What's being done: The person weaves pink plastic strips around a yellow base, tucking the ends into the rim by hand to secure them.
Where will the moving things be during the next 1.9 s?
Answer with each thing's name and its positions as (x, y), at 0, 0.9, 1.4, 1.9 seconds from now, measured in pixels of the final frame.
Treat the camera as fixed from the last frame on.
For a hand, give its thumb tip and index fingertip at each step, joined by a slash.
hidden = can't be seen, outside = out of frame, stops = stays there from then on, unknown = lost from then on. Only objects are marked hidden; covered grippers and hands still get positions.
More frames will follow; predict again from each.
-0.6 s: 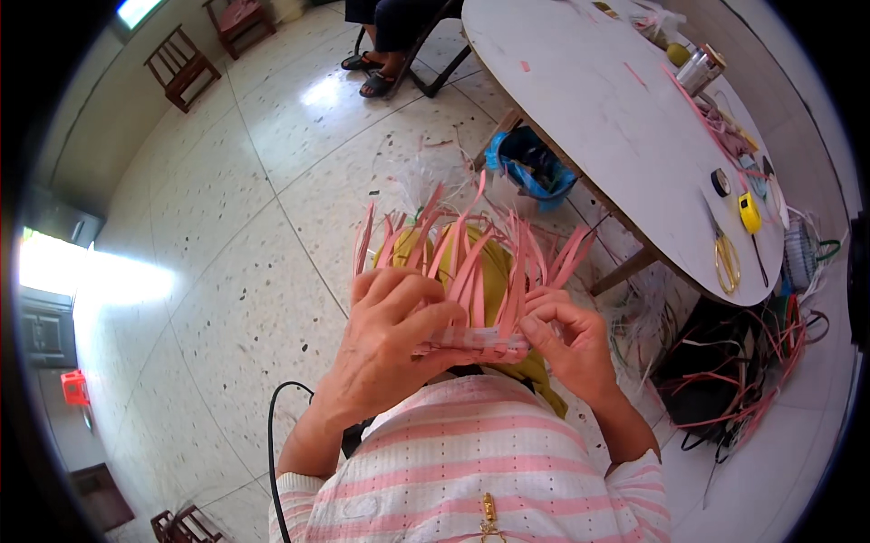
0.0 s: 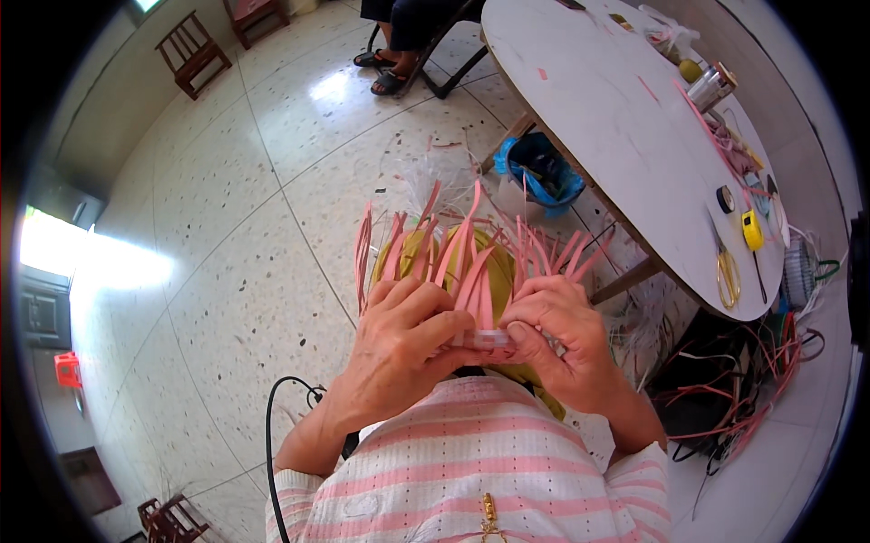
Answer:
pink woven plastic strip basket: (476, 333) (458, 326) (458, 332) (451, 312)
left hand: (472, 363)/(470, 326) (440, 349)/(446, 305) (441, 354)/(450, 310) (426, 329)/(426, 299)
right hand: (511, 334)/(507, 320) (497, 345)/(500, 304) (502, 345)/(502, 314) (609, 282)/(623, 255)

